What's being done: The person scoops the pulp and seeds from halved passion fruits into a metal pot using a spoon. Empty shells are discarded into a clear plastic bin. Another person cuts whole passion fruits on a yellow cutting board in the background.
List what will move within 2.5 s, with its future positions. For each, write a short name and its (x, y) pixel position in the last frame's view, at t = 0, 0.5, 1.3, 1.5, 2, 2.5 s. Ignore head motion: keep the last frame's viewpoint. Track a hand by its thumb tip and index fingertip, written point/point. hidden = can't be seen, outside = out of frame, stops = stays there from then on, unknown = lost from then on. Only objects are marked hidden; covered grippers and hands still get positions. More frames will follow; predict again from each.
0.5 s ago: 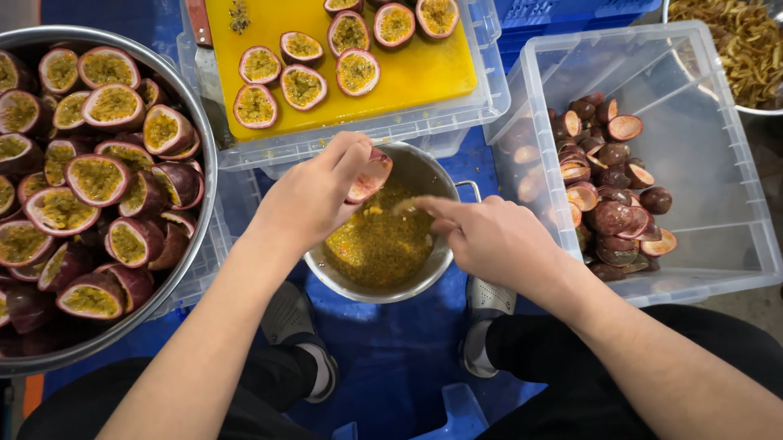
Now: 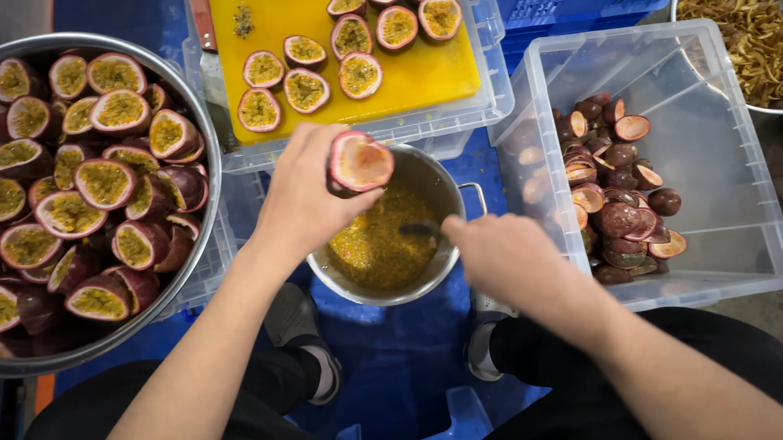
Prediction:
metal spoon: (431, 230) (433, 243) (436, 264) (438, 189) (406, 170) (384, 178)
empty passion fruit shell: (361, 163) (580, 173) hidden hidden hidden hidden
pulp-filled passion fruit half: (358, 75) (358, 75) (363, 74) (361, 91) (366, 192) (372, 193)
left hand: (380, 197)/(353, 137) (601, 202)/(557, 169) (375, 95)/(346, 59) (375, 121)/(351, 69) (389, 208)/(353, 161) (396, 210)/(355, 170)
right hand: (467, 242)/(461, 243) (439, 303)/(440, 307) (466, 272)/(462, 275) (486, 225)/(458, 205) (449, 198)/(422, 172) (441, 223)/(407, 191)

